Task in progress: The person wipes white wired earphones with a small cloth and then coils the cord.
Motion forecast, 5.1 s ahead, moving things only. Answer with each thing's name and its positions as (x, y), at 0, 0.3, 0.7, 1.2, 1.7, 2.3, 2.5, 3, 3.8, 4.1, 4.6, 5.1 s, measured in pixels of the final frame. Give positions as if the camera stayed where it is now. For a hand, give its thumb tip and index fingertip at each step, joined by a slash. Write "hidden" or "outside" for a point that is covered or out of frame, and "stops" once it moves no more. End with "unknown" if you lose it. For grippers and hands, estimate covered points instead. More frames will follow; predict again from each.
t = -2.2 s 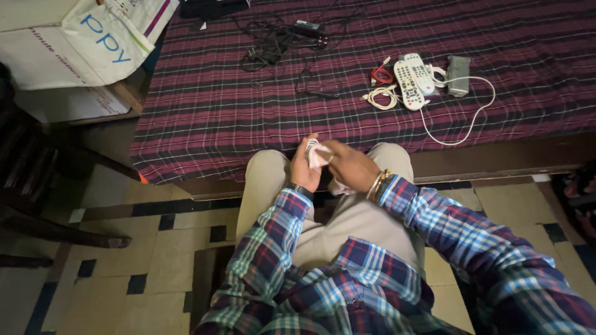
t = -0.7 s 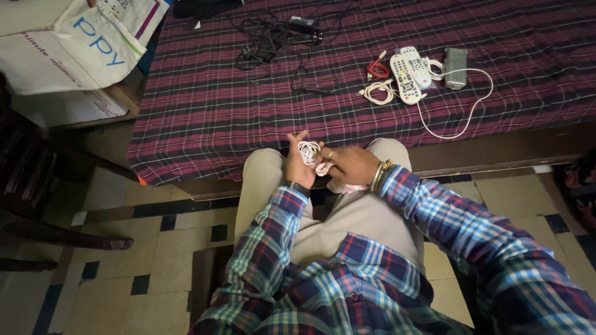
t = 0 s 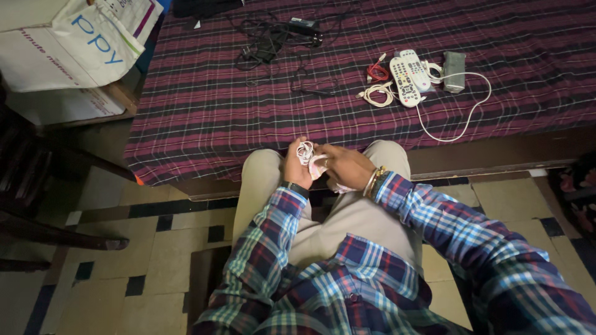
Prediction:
white wired earphones: (304, 152) (304, 154) (309, 154) (302, 151) (300, 146) (293, 146) (296, 148) (319, 151) (322, 147) (324, 148) stops
small pink checked cloth: (321, 169) (318, 159) (320, 168) (313, 168) (333, 175) (357, 88) (367, 165) (381, 186) stops
left hand: (298, 140)/(305, 140) (297, 142)/(303, 142) (306, 145)/(315, 146) (293, 141)/(306, 140) (293, 141)/(299, 123) (288, 142)/(291, 126) (290, 143)/(294, 131) (321, 147)/(323, 143) (323, 148)/(320, 137) (323, 149)/(324, 143) stops
right hand: (330, 174)/(317, 164) (328, 165)/(318, 152) (328, 173)/(316, 160) (330, 176)/(314, 160) (333, 135)/(333, 134) (395, 65)/(397, 60) (414, 141)/(417, 130) (328, 159)/(336, 148) (332, 145)/(336, 138) (333, 146)/(333, 140) (343, 129)/(341, 124) (343, 136)/(337, 133)

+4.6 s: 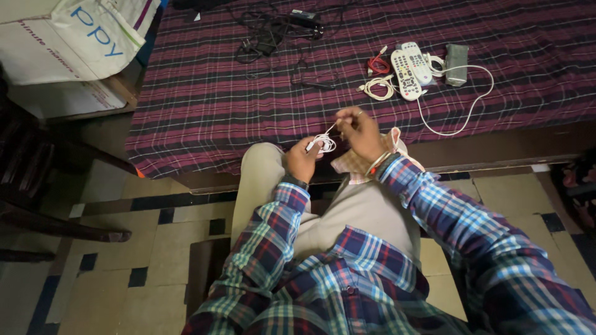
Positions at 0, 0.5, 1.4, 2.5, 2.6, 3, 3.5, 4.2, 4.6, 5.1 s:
white wired earphones: (324, 143) (325, 142) (323, 141) (320, 142) (320, 142) (318, 140) (318, 138) (297, 129) (307, 124) (361, 121)
left hand: (321, 143)/(320, 139) (323, 142)/(323, 139) (321, 141)/(321, 139) (317, 139)/(316, 137) (316, 139)/(315, 137) (315, 140)/(313, 134) (309, 136)/(310, 137) (261, 132)/(267, 131) (266, 134)/(272, 127) (322, 152)/(315, 139)
right hand: (339, 122)/(337, 118) (339, 130)/(334, 127) (335, 132)/(330, 124) (341, 123)/(337, 108) (342, 123)/(337, 108) (343, 122)/(335, 108) (346, 120)/(341, 110) (364, 104)/(368, 105) (401, 86)/(399, 90) (377, 94)/(375, 100)

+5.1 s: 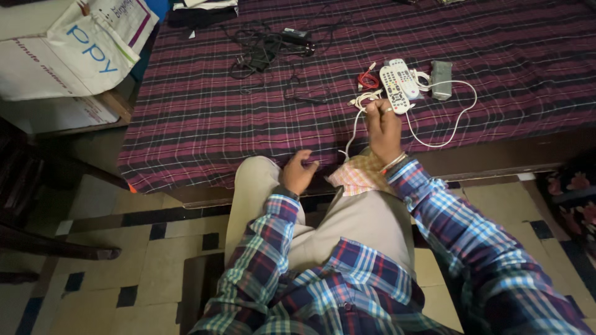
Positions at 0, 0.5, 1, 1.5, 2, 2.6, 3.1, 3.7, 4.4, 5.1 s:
white wired earphones: (355, 130) (358, 128) (310, 123) (280, 81) (336, 134) (336, 150) (313, 99) (289, 45) (288, 66) (264, 119)
left hand: (318, 161)/(310, 149) (338, 167)/(329, 142) (283, 136)/(283, 133) (240, 49)/(244, 42) (340, 85)/(338, 87) (350, 113)/(347, 116) (323, 54)/(331, 24) (264, 6)/outside outside outside
right hand: (371, 104)/(369, 110) (386, 100)/(384, 102) (419, 100)/(413, 103) (369, 109)/(368, 108) (333, 154)/(338, 125) (339, 144)/(332, 144) (334, 143)/(327, 131) (351, 135)/(339, 147) (316, 142)/(311, 124) (407, 75)/(405, 77)

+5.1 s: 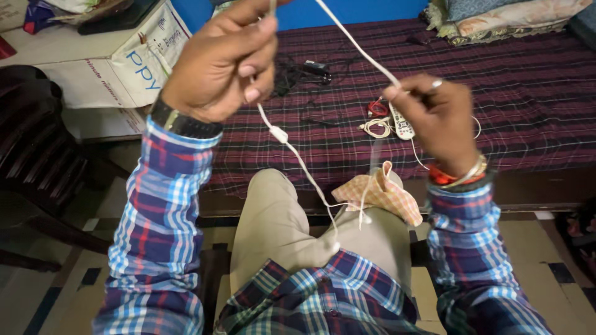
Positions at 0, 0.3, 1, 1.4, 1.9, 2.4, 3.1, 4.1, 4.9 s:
white wired earphones: (265, 119) (324, 163) (377, 76) (340, 147) (368, 147) (328, 115) (320, 139) (335, 175) (335, 164)
left hand: (272, 24)/outside (317, 84)/(339, 72) (321, 88)/(326, 97) (318, 87)/(327, 101) (299, 85)/(313, 104) (301, 101)/(327, 87) (303, 106)/(318, 82) (335, 128)/(347, 146) (310, 108)/(309, 98)
right hand: (389, 93)/(389, 96) (388, 94)/(385, 72) (408, 72)/(401, 64) (357, 116)/(349, 97) (362, 103)/(364, 98) (339, 128)/(339, 128) (332, 148)/(333, 143) (343, 128)/(330, 104) (340, 155)/(339, 152)

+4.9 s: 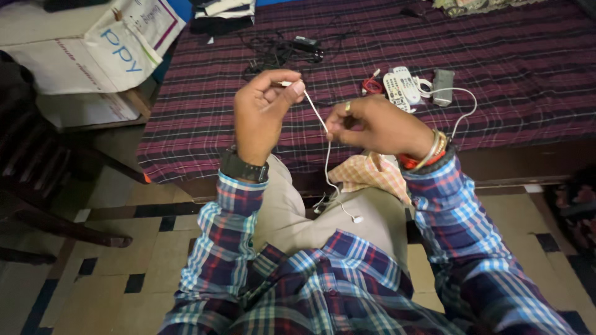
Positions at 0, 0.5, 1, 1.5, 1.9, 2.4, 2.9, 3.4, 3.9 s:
white wired earphones: (329, 144) (303, 162) (303, 164) (310, 121) (296, 161) (300, 109) (309, 175) (317, 157) (319, 177)
small pink checked cloth: (371, 173) (356, 171) (357, 154) (335, 150) (325, 144) (323, 150) (332, 139) stops
left hand: (301, 85)/(299, 73) (305, 98)/(285, 69) (312, 114)/(315, 104) (324, 124)/(324, 120) (306, 112)/(307, 108) (313, 110)/(315, 105) (317, 108)/(321, 102) (323, 117)/(323, 108) (326, 119)/(324, 111)
right hand: (333, 134)/(332, 132) (358, 158)/(364, 152) (354, 131)/(353, 131) (349, 114)/(340, 103) (337, 143)/(332, 141) (327, 132)/(320, 112) (331, 123)/(326, 108) (326, 126)/(321, 106) (327, 128)/(321, 106)

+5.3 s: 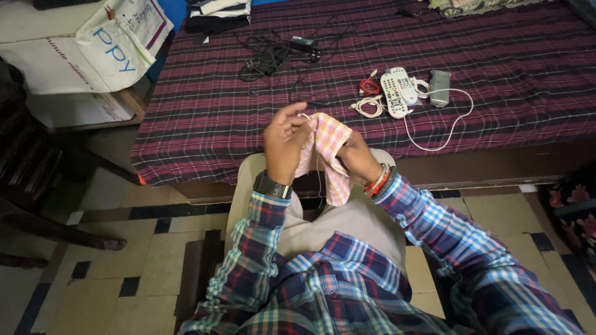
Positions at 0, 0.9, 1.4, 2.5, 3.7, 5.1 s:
white wired earphones: (319, 181) (324, 176) (321, 185) (321, 187) (321, 190) (308, 126)
left hand: (314, 123)/(305, 104) (316, 135)/(317, 127) (314, 136)/(315, 129) (301, 122)/(302, 119) (307, 128)/(307, 126) (293, 118)/(292, 119)

